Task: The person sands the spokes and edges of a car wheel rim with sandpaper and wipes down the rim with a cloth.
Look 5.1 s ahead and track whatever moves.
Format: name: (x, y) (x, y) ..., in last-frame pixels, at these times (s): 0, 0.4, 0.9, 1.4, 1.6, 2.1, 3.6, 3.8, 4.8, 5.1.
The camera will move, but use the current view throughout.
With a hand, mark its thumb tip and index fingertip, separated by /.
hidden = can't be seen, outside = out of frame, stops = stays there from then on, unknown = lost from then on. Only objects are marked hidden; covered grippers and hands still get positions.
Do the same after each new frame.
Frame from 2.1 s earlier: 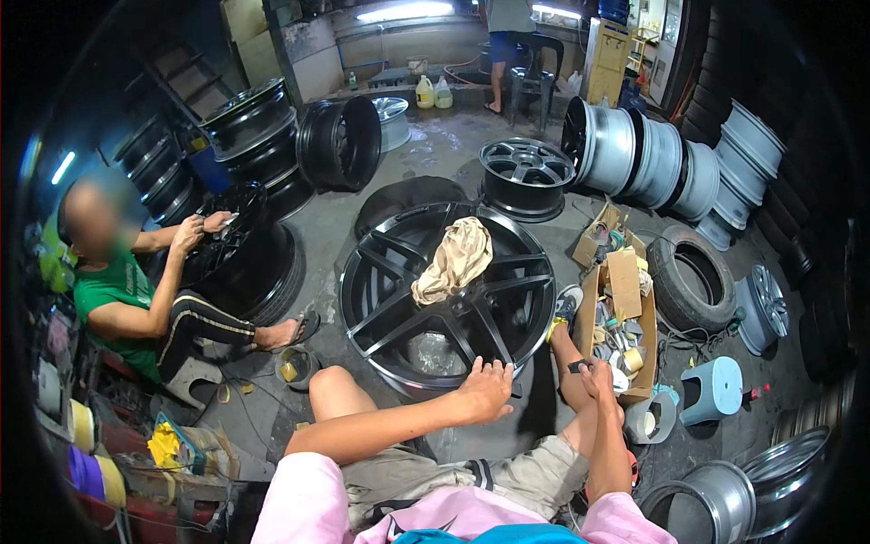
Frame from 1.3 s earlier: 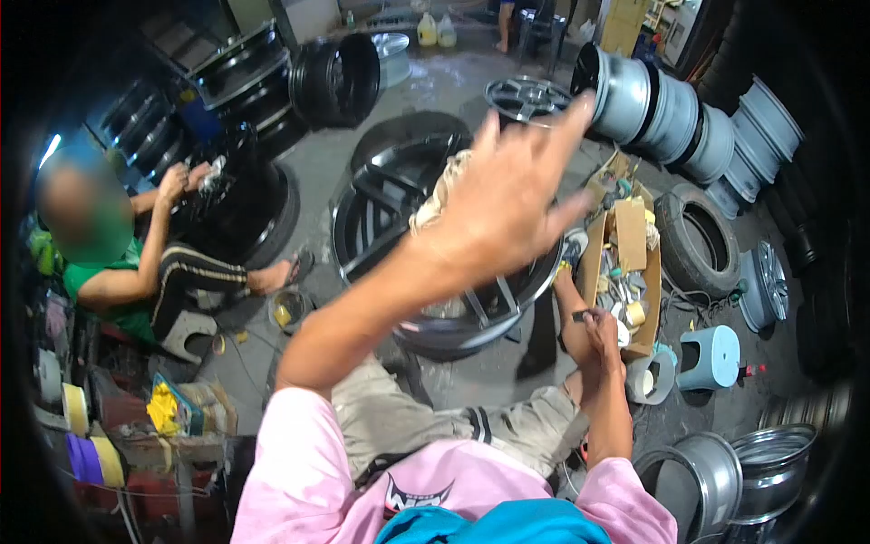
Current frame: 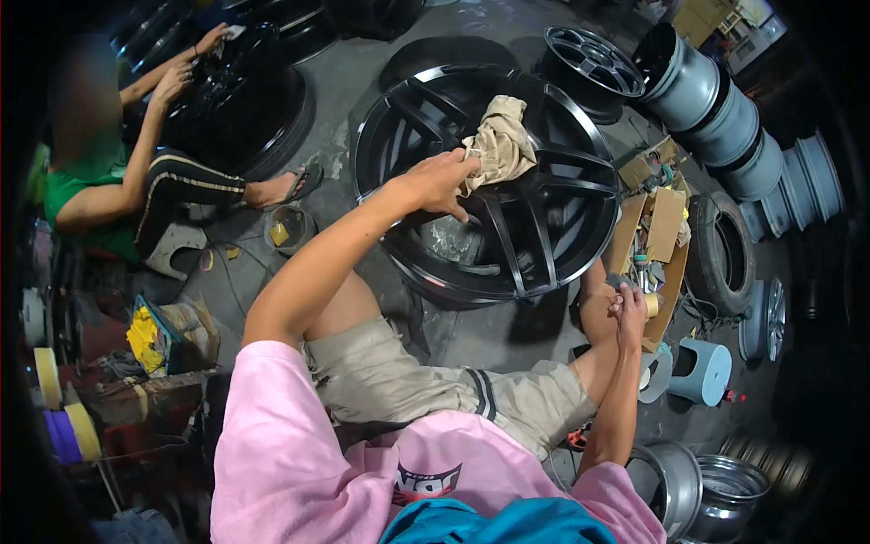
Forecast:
beige cloth: (499, 144) (494, 140) (475, 147) stops
small dark sandpaper piece: (618, 290) (616, 245) (496, 201) (486, 186) (501, 201) (488, 189) (409, 209) (472, 198) (510, 222) (531, 278)
left hand: (467, 216)/(472, 171) (480, 187)/(473, 165) (437, 128)/(423, 116) (429, 128)/(419, 124) (417, 125)/(407, 123) (402, 123)/(393, 122) (385, 127)/(371, 130) (375, 134)/(361, 137) (420, 228)/(402, 190) (422, 227)/(409, 190)
right hand: (619, 286)/(621, 292) (620, 242)/(619, 236) (478, 204)/(489, 194) (467, 197)/(483, 190) (478, 204)/(497, 201) (467, 199)/(491, 188) (403, 238)/(417, 203) (461, 213)/(476, 192) (487, 227)/(517, 230) (506, 280)/(532, 283)

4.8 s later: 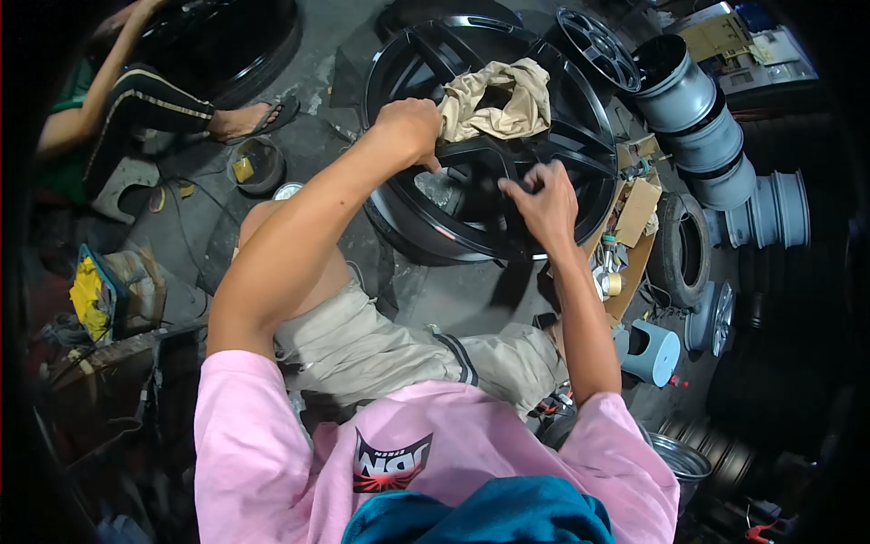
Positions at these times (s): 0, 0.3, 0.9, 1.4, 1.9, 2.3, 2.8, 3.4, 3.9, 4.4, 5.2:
small dark sandpaper piece: (530, 184) (543, 242) (579, 272) (524, 249) (507, 241) (424, 192) (431, 213) (547, 103) (525, 121) (528, 120) (453, 121)
left hand: (434, 174)/(417, 130) (434, 173)/(422, 131) (438, 176)/(419, 128) (444, 136)/(414, 100) (410, 97)/(389, 84) (392, 77)/(378, 72) (395, 74)/(379, 69) (347, 73)/(332, 74) (368, 127)/(350, 136) (375, 131)/(359, 140) (371, 137)/(357, 144)
right hand: (506, 185)/(535, 193) (517, 240)/(542, 247) (564, 267)/(580, 270) (510, 267)/(512, 249) (498, 237)/(500, 238) (432, 204)/(427, 194) (435, 230)/(429, 214) (527, 107)/(530, 99) (513, 114)/(517, 117) (516, 113)/(520, 113) (433, 127)/(449, 122)

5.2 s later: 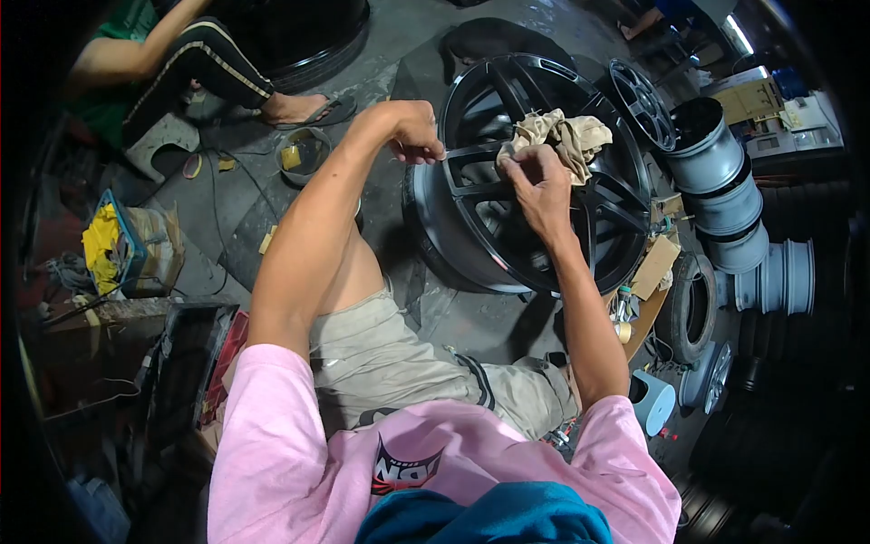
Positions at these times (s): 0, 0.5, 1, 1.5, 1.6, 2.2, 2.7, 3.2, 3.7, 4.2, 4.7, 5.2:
small dark sandpaper piece: (525, 160) (452, 157) (449, 156) (446, 151) (444, 144) (457, 151) (455, 151) (446, 167) (452, 156) stops
left hand: (444, 157)/(427, 161) (425, 129)/(404, 134) (427, 125)/(406, 132) (433, 124)/(413, 129) (434, 122)/(415, 127) (438, 118)/(418, 125) (437, 118)/(418, 125) (436, 116)/(417, 123) (437, 121)/(415, 126) (438, 126)/(416, 125) stops
right hand: (506, 162)/(521, 160) (455, 172)/(452, 155) (454, 173)/(452, 156) (455, 166)/(451, 158) (456, 166)/(456, 162) (453, 169)/(451, 151) (452, 169)/(450, 149) (447, 188)/(444, 170) (446, 176)/(445, 159) (447, 182)/(445, 162) stops

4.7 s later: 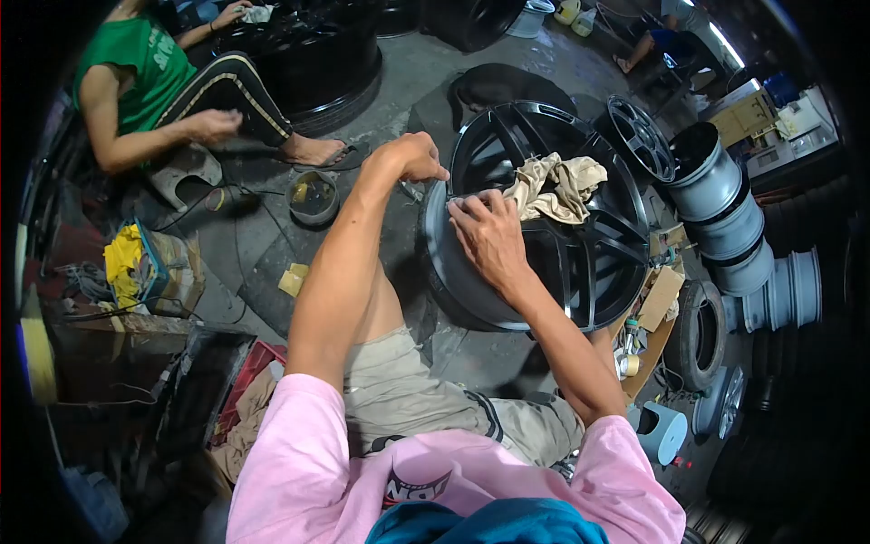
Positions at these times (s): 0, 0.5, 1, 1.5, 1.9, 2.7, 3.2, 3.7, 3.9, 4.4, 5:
beige cloth: (556, 186) (556, 186) (553, 181) (523, 186) (525, 182) (556, 196) stops
small dark sandpaper piece: (458, 204) (457, 205) (552, 193) (470, 201) (498, 191) (576, 210) stops
left hand: (446, 176)/(428, 173) (447, 178)/(430, 175) (446, 183)/(425, 182) (444, 173)/(421, 175) (440, 177)/(418, 179) (461, 204)/(420, 200) (461, 200)/(426, 198) (450, 207)/(423, 203) (450, 205)/(423, 201) (445, 184)/(420, 184) (441, 176)/(420, 182)
right hand: (457, 226)/(453, 207) (454, 227)/(452, 210) (541, 182)/(544, 178) (455, 198)/(458, 189) (482, 186)/(485, 179) (567, 202)/(572, 203) stops

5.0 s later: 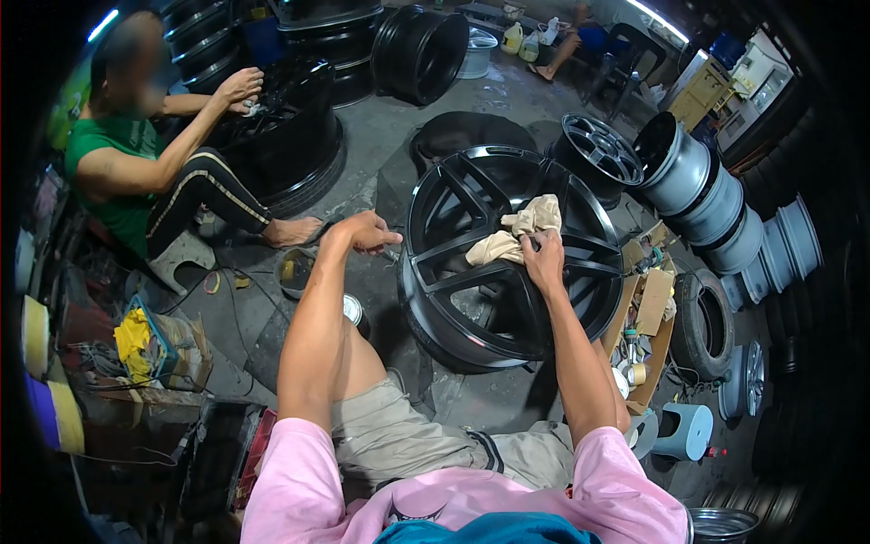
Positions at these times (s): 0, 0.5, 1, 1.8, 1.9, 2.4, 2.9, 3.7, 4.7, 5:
beige cloth: (518, 230) (517, 231) (518, 230) (518, 230) (519, 230) (519, 231) (517, 231) (548, 224) (490, 278) (436, 283)
small dark sandpaper piece: (533, 242) (534, 243) (533, 243) (533, 243) (533, 244) (533, 243) (534, 243) (538, 246) (626, 323) (625, 320)
left hand: (401, 238)/(384, 248) (400, 237)/(384, 246) (401, 237)/(384, 246) (401, 236)/(384, 246) (401, 236)/(384, 246) (400, 233)/(385, 242) (463, 275)/(446, 218) (525, 269)/(526, 208) (432, 289)/(418, 279) (418, 244)/(405, 231)
right hand: (523, 237)/(529, 234) (522, 238)/(529, 234) (523, 237)/(529, 235) (523, 238)/(529, 234) (524, 237)/(529, 235) (522, 237)/(529, 234) (521, 237)/(528, 235) (534, 239)/(526, 245) (634, 321)/(625, 324) (634, 319)/(624, 322)

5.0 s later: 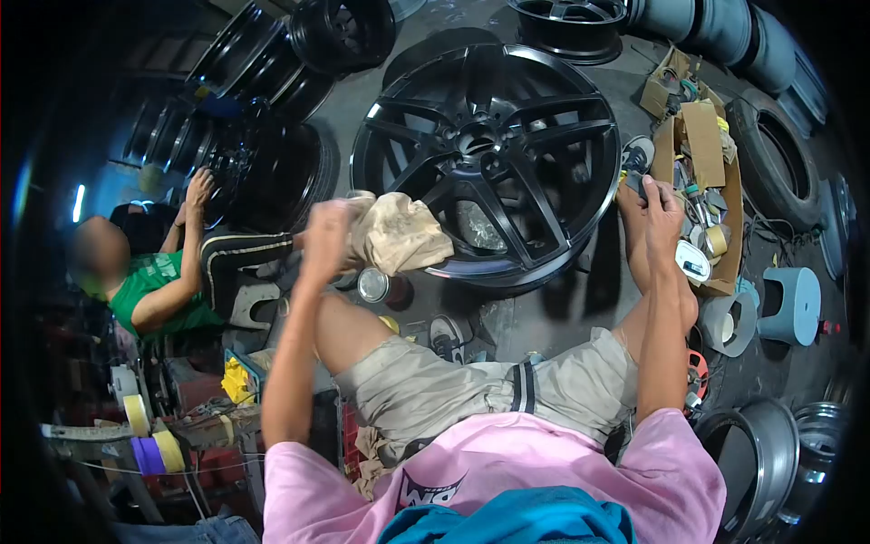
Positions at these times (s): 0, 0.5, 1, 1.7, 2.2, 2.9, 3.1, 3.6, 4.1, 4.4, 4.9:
beige cloth: (394, 234) (423, 208) (547, 345) (537, 238) (441, 143) (415, 160) (415, 132) (442, 147) (450, 134) (463, 135) (501, 123)
small dark sandpaper piece: (638, 184) (632, 191) (626, 193) (632, 197) (633, 198) (644, 207) (637, 199) (630, 202) (625, 202) stops
left hand: (350, 213)/(344, 205) (419, 210)/(411, 206) (539, 344)/(541, 333) (553, 235)/(565, 194) (432, 113)/(409, 99) (390, 115)/(382, 107) (410, 102)/(402, 96) (464, 121)/(451, 112) (497, 109)/(482, 99) (497, 106)/(488, 112) (588, 140)/(576, 115)
right hand: (647, 179)/(639, 186) (642, 189)/(637, 193) (635, 189)/(628, 192) (638, 190)/(635, 197) (642, 194)/(643, 195) (632, 197)/(634, 197) (623, 189)/(625, 191) (622, 194)/(629, 196) (615, 196)/(626, 202) stops

